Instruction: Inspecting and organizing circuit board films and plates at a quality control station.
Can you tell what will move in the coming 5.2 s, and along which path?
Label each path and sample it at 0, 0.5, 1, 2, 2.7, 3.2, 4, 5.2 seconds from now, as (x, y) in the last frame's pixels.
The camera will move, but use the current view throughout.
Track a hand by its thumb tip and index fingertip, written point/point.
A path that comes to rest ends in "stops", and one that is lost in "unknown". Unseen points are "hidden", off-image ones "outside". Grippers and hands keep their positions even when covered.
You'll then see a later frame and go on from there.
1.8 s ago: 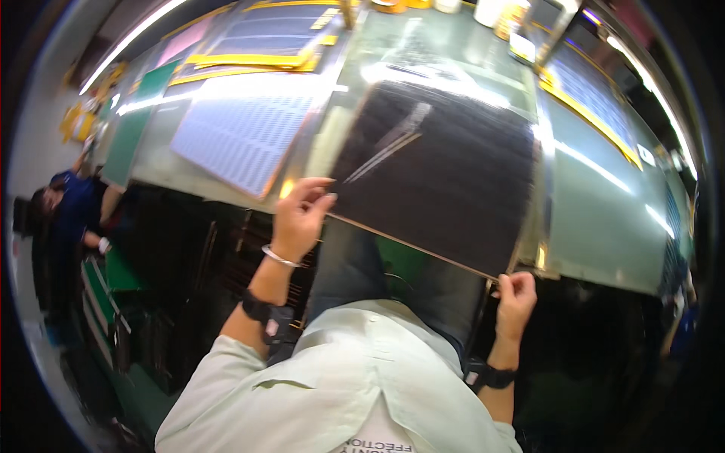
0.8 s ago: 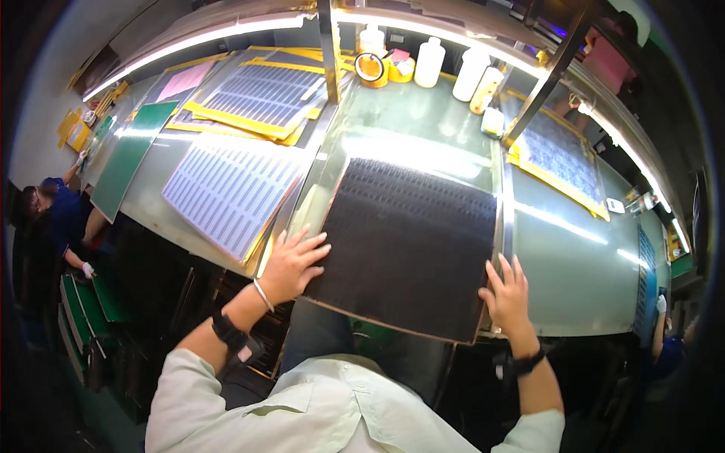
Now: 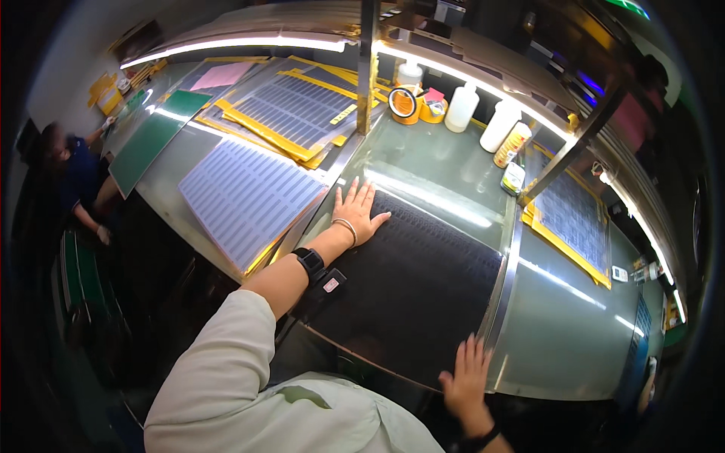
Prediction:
black copper-edged board: (402, 289) (401, 294) (425, 250) hidden hidden hidden hidden hidden
clear film with dark markings: (406, 281) (406, 282) (426, 238) hidden hidden hidden hidden hidden
white copper-edged board: hidden hidden hidden hidden (194, 378) (164, 376) (173, 278) (365, 305)
left hand: (384, 218)/(371, 187) (216, 348)/(230, 320) (182, 79)/(196, 73) (240, 406)/(236, 403) (217, 391)/(219, 394) (195, 398)/(194, 396) (159, 339)/(166, 347) (249, 251)/(241, 228)
right hand: (445, 370)/(467, 342) (468, 373)/(457, 378) (507, 378)/(498, 358) (227, 127)/(239, 109) (267, 308)/(276, 301) (272, 318)/(280, 310) (264, 334)/(261, 299) (387, 339)/(373, 346)

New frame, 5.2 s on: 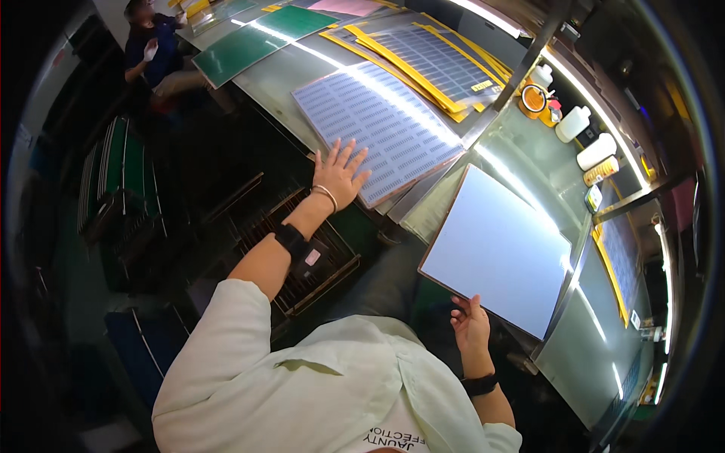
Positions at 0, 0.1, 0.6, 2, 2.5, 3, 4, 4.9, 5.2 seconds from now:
white board with yellow edge: (379, 130) (375, 131) (370, 135) (361, 125) (345, 150) (355, 138) (346, 140) stops
clear film with bold black bars: hidden hidden hidden (358, 125) (344, 150) (346, 125) (473, 193) (505, 248) (501, 249)
left hand: (366, 175)/(364, 149) (367, 182)/(365, 156) (356, 190)/(360, 205) (305, 170)/(337, 162) (301, 194)/(330, 187) (315, 173)/(330, 170) (315, 151)/(355, 169) (456, 164)/(457, 168) (457, 165)/(454, 165)
right hand: (480, 294)/(463, 299) (480, 292)/(461, 295) (617, 325)/(610, 333) (466, 155)/(458, 156) (345, 243)/(350, 228) (352, 180)/(355, 185) (561, 300)/(561, 290) (528, 338)/(531, 342) (529, 336)/(531, 341)

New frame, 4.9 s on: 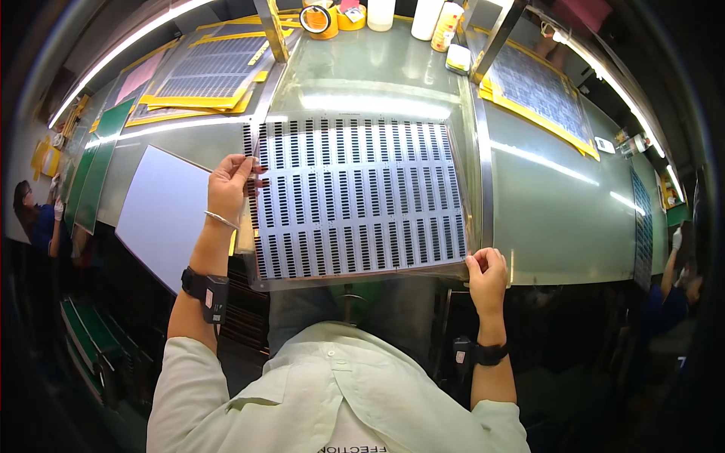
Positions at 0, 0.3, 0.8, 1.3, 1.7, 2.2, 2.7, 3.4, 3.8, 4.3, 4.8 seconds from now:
white copper-edged board: (360, 202) (360, 202) (360, 202) (360, 202) (360, 202) (360, 202) (337, 201) (270, 279) stops
white board with yellow edge: (170, 215) (170, 215) (170, 215) (170, 215) (170, 215) (170, 215) (170, 215) (164, 221) (139, 168) (150, 250) (152, 227)
clear film with bold black bars: (357, 198) (356, 201) (353, 202) (355, 198) (356, 202) (349, 199) (340, 199) hidden hidden hidden hidden
clear film with fine dotted stripes: hidden hidden hidden hidden hidden hidden hidden hidden hidden (163, 240) (136, 225)
left hand: (250, 160)/(255, 162) (253, 159)/(257, 158) (269, 156)/(261, 146) (279, 154)/(279, 140) (281, 160)/(275, 141) (280, 202)/(257, 174) (267, 264)/(276, 275) (168, 259)/(173, 249) (170, 261)/(170, 239) (152, 295)/(166, 256) (153, 271)/(165, 239)
right hand: (471, 259)/(477, 263) (470, 258)/(477, 261) (474, 262)/(482, 265) (476, 261)/(483, 252) (451, 169)/(450, 139) (456, 208)/(459, 177) (432, 266)/(434, 236) (455, 128)/(448, 114) (259, 163)/(249, 154) (221, 310)/(207, 302) (169, 238)/(174, 241)

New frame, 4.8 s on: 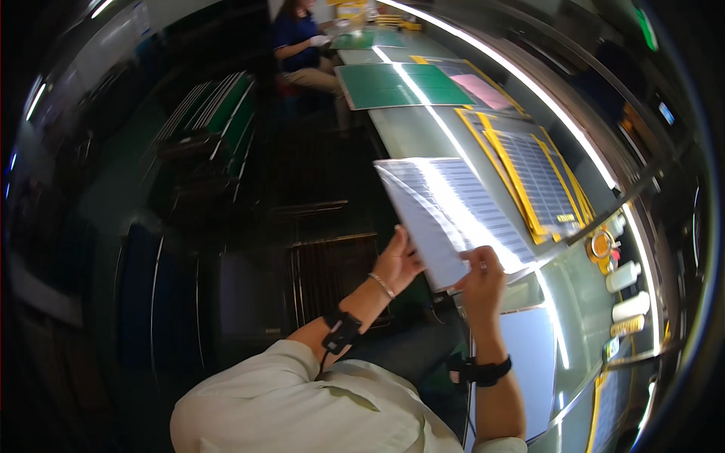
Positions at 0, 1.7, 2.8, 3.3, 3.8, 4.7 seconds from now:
white board with yellow edge: (447, 221) (240, 288) (255, 276) (258, 274) hidden hidden
clear film with fine dotted stripes: (459, 213) hidden hidden (428, 278) (481, 350) (514, 367)
left hand: (395, 227)/(423, 226) (249, 319)/(244, 312) (262, 311)/(258, 304) (268, 302)/(259, 297) (379, 327)/(398, 357) (476, 309)/(474, 307)

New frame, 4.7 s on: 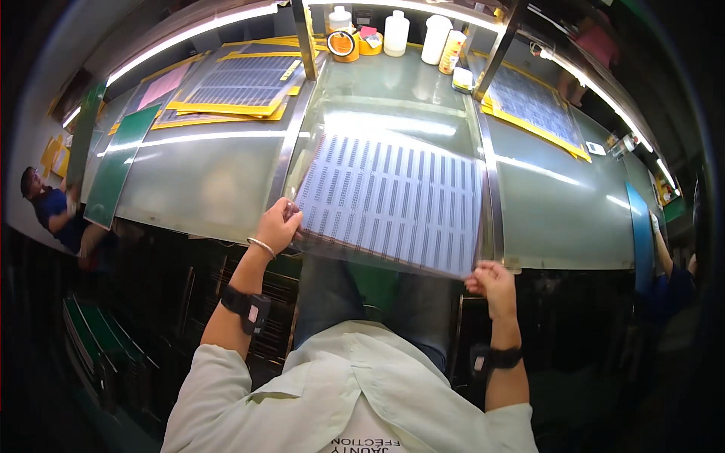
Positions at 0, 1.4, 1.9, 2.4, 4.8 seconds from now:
white copper-edged board: (391, 204) (391, 204) (391, 204) (391, 204) outside
clear film with fine dotted stripes: (387, 200) (374, 192) (376, 184) (385, 191) outside
left hand: (300, 214)/(298, 214) (286, 220)/(282, 212) (292, 221)/(285, 216) unknown
right hand: (478, 272)/(477, 266) (471, 249)/(478, 252) (478, 248)/(483, 253) (467, 188)/(469, 164) outside

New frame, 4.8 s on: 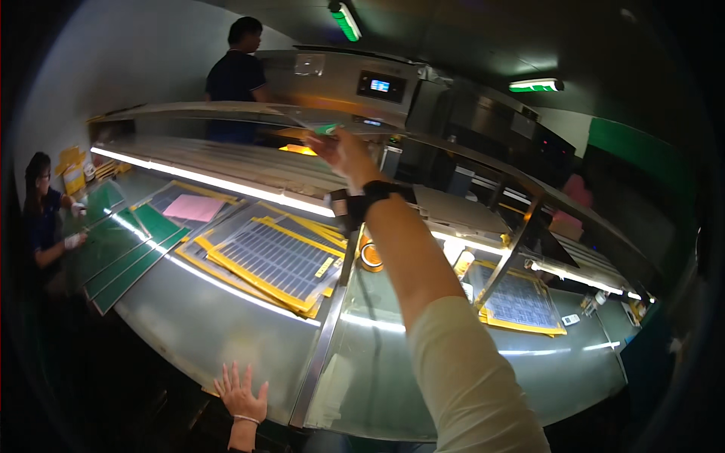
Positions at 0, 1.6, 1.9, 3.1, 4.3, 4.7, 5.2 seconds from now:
blue board with black circuit pattern: (646, 345) (536, 394) (554, 413) stops
plain blue board: hidden hidden hidden hidden (503, 405) (448, 400) (410, 391)
left hand: (269, 386)/(252, 367) (234, 359)/(225, 341) (274, 383)/(258, 378) (276, 345)/(281, 350) (416, 447)/(418, 446) (369, 439)/(371, 436) (323, 415)/(324, 414)
right hand: (339, 127)/(328, 130) (521, 438)/(516, 441) outside outside (491, 449)/(491, 444) (437, 451)/(429, 447) outside/(514, 444)

